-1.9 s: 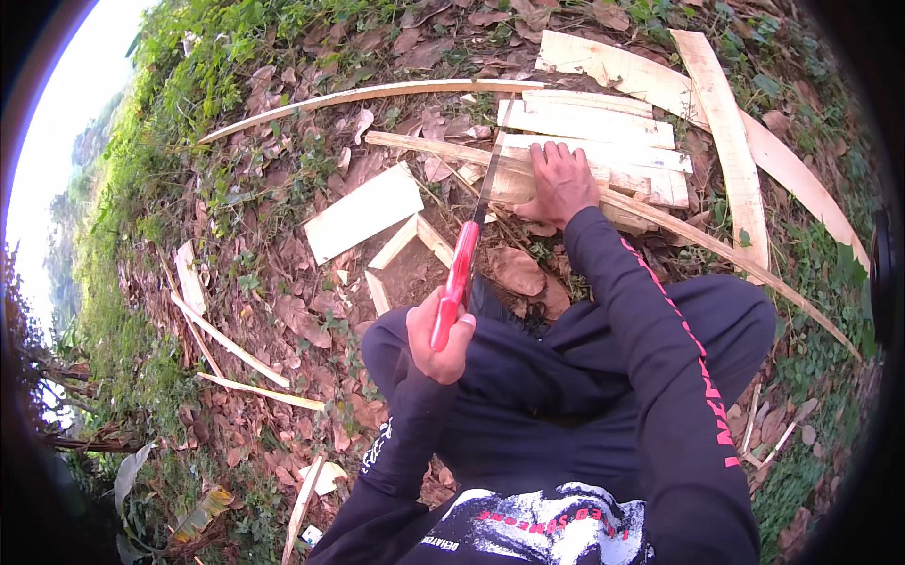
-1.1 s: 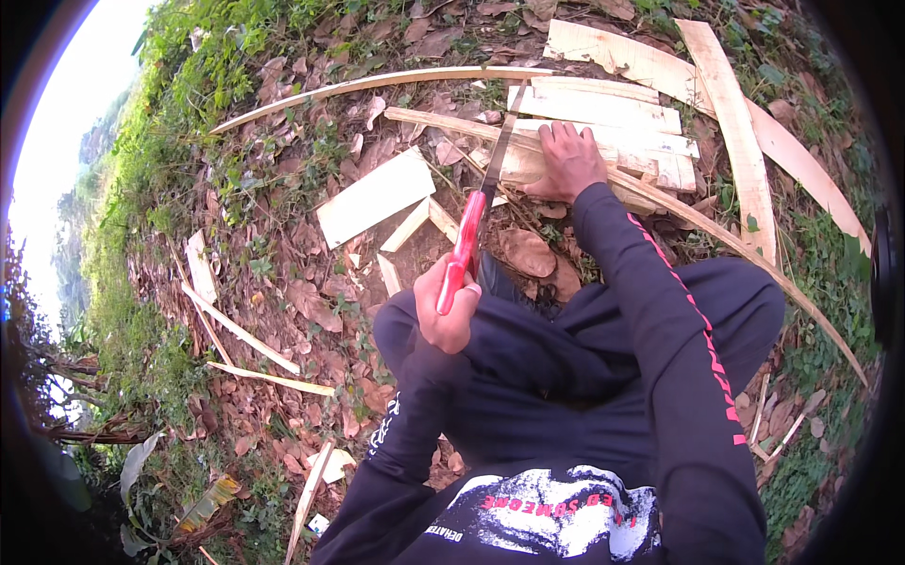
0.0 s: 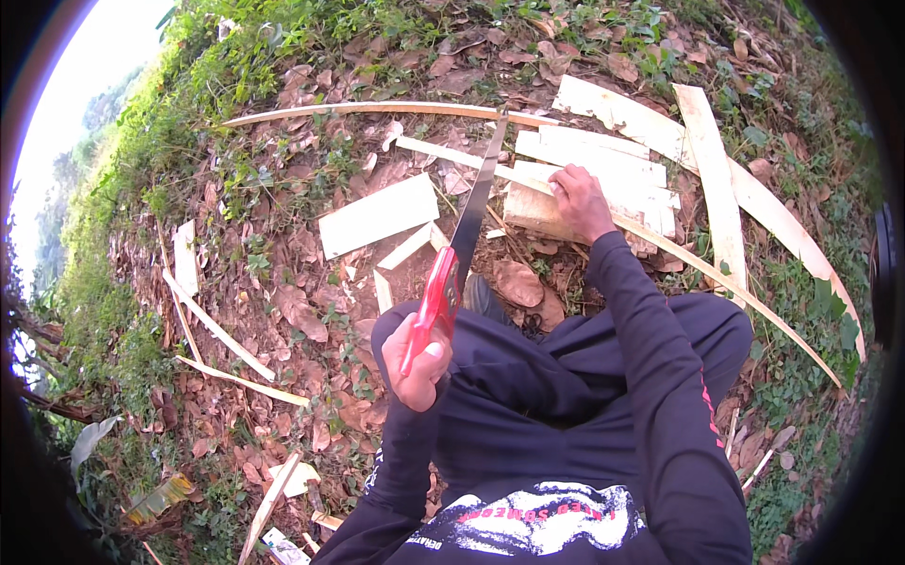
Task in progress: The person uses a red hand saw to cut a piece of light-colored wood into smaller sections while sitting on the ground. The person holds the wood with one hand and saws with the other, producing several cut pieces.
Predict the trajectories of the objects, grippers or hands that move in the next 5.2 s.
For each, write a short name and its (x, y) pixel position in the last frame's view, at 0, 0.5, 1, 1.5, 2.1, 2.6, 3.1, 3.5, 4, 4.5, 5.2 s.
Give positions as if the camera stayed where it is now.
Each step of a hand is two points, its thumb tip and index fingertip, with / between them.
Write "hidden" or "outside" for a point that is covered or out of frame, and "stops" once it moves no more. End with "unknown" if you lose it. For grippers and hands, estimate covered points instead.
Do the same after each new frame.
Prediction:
red-handled hand saw: (451, 257) (496, 199) (499, 188) (507, 179) (503, 187) (474, 194) (437, 213) (448, 195) (456, 175) (410, 198) (403, 230)
long thin wooden strip: (622, 222) (615, 194) (615, 189) (615, 186) (613, 187) (605, 190) (578, 209) (572, 192) (576, 187) (587, 211) (591, 226)
left hand: (436, 342)/(439, 337) (482, 269)/(484, 267) (489, 254)/(487, 257) (498, 243)/(496, 244) (491, 252)/(491, 251) (459, 262)/(465, 249) (413, 274)/(426, 277) (423, 245)/(438, 254) (436, 226)/(449, 232) (391, 265)/(416, 261) (386, 297)/(412, 291)
right hand: (554, 187)/(555, 185) (557, 149)/(567, 174) (563, 144)/(569, 162) (562, 149)/(566, 157) (560, 144)/(568, 157) (537, 143)/(553, 155) (511, 167)/(524, 163) (511, 142)/(528, 169) (515, 140)/(530, 158) (633, 245)/(642, 226) (624, 254)/(640, 248)

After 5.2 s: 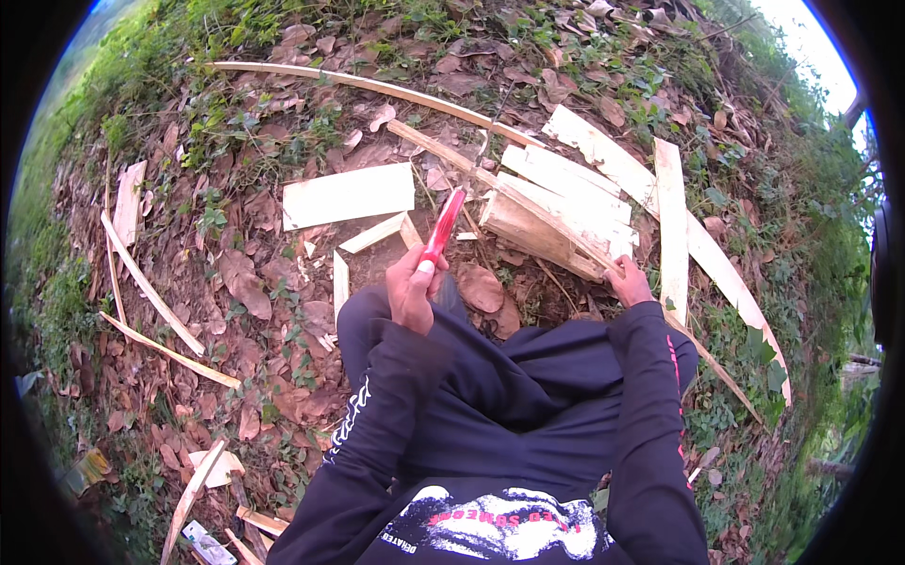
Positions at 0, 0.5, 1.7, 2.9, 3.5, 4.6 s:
red-handled hand saw: (458, 198) (494, 199) (500, 185) (488, 185) (496, 185) (489, 193)
long thin wooden strip: (580, 242) (602, 241) (582, 227) (582, 201) (581, 194) (586, 207)
left hand: (428, 263)/(445, 263) (469, 252)/(475, 258) (468, 229)/(479, 241) (474, 239)/(482, 248) (478, 237)/(487, 244) (468, 248)/(476, 258)
right hand: (607, 271)/(620, 267) (560, 178)/(571, 178) (635, 229)/(635, 241) (529, 154)/(540, 174) (583, 174)/(588, 181) (611, 191)/(613, 197)

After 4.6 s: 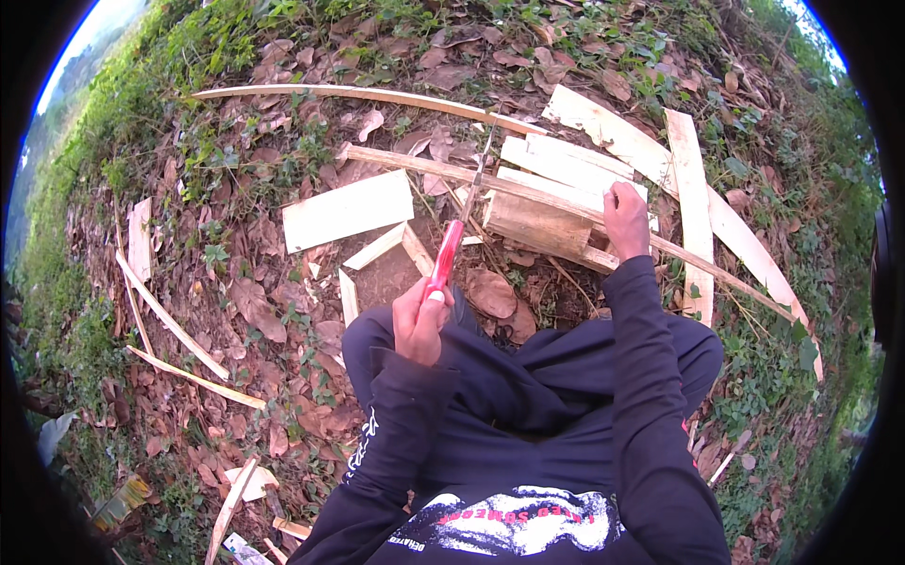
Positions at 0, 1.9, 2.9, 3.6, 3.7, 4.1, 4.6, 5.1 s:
red-handled hand saw: (457, 227) (446, 231) (445, 232) (447, 234) (448, 234) (458, 229) (472, 220) (479, 214)
right hand: (612, 192)/(616, 199) (536, 208)/(542, 206) (594, 217)/(599, 210) (648, 229)/(653, 232) (654, 231)/(658, 236) (646, 237)/(648, 212) (519, 155)/(531, 170) (520, 153)/(530, 172)

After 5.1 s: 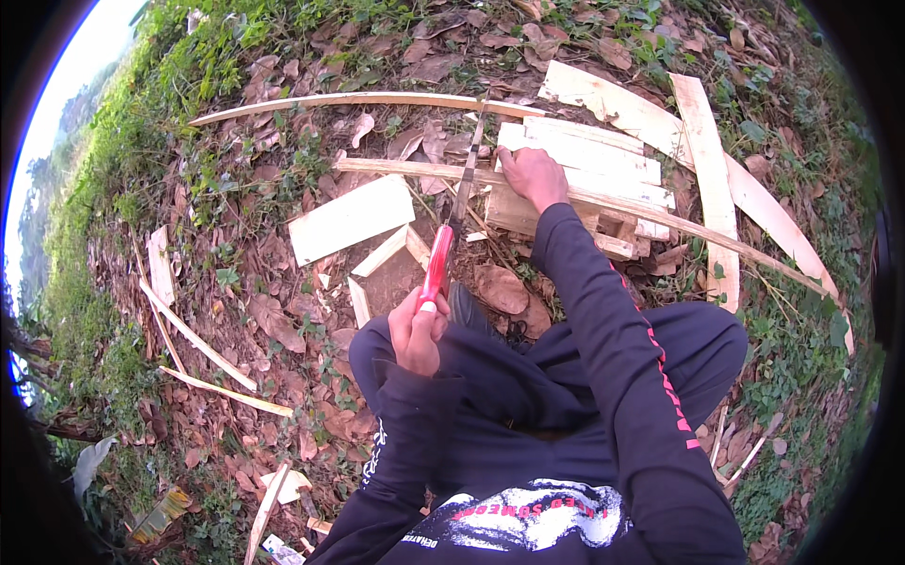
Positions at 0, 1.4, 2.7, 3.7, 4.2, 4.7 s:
red-handled hand saw: (447, 233) (455, 303) (443, 269) (436, 318) (441, 267) (465, 196)
long thin wooden strip: (587, 196) (633, 239) (602, 229) (602, 222) (588, 194) (590, 197)
left hand: (429, 302)/(443, 308) (435, 370)/(452, 375) (423, 343)/(437, 347) (411, 390)/(431, 400) (416, 339)/(436, 354) (445, 257)/(459, 274)
right hand: (501, 150)/(518, 167) (662, 260)/(672, 249) (498, 242)/(514, 180) (493, 222)/(518, 176) (514, 153)/(535, 172) (518, 144)/(536, 171)

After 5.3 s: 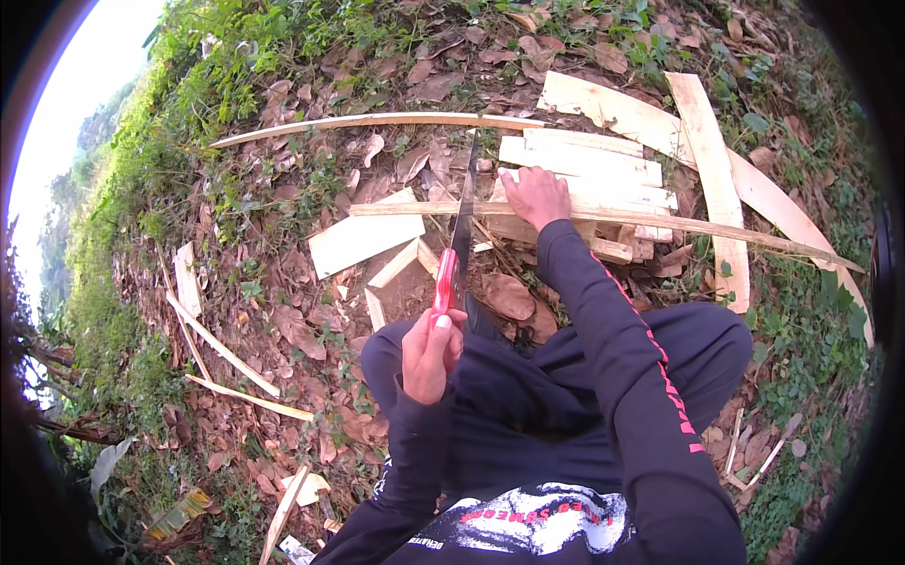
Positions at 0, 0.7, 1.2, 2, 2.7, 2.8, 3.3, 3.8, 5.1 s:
red-handled hand saw: (452, 256) (441, 256) (442, 266) (437, 207) (398, 214) (419, 231) (440, 235) (439, 259) (441, 256)
long thin wooden strip: (594, 213) (582, 219) (585, 222) (574, 205) (579, 210) stops
left hand: (445, 320)/(460, 318) (434, 314)/(452, 318) (437, 329)/(454, 329) (428, 283)/(448, 254) (415, 291)/(416, 282) (422, 293)/(425, 292) (424, 283)/(437, 295) (423, 309)/(435, 324) (423, 308)/(435, 323)
right hand: (501, 177)/(524, 183) (489, 240)/(505, 185) (491, 242)/(509, 187) (506, 175)/(525, 187) (504, 179)/(525, 190) (503, 180)/(523, 192) (502, 177)/(524, 195) (502, 177)/(522, 191) (511, 176)/(523, 192)

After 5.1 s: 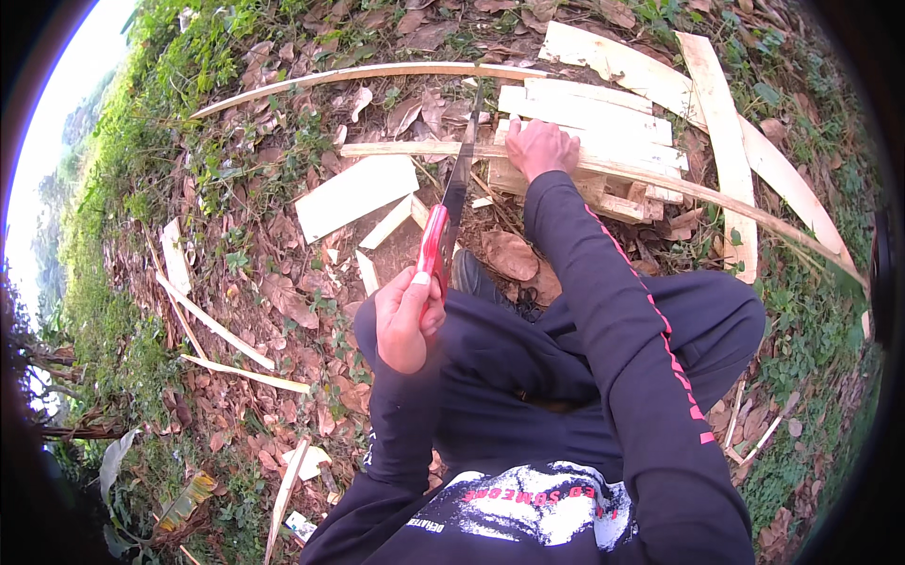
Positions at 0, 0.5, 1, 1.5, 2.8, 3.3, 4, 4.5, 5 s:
red-handled hand saw: (441, 213) (448, 248) (436, 216) (406, 268) (432, 211) (412, 313) (429, 279) (444, 221) (422, 319)
long thin wooden strip: (593, 164) (605, 174) (591, 163) (575, 158) (579, 160) (583, 168) (593, 156) (587, 174) (587, 176)
left hand: (421, 277)/(436, 294) (444, 324)/(453, 324) (441, 289)/(441, 296) (396, 343)/(408, 351) (431, 287)/(434, 297) (399, 390)/(412, 396) (416, 357)/(428, 362) (441, 292)/(445, 300) (407, 400)/(419, 400)
right hand: (518, 122)/(532, 141) (495, 191)/(517, 135) (485, 188)/(513, 135) (473, 186)/(503, 135) (481, 193)/(506, 140) (481, 196)/(510, 145) (482, 182)/(515, 133) (487, 193)/(512, 142) (487, 195)/(514, 149)

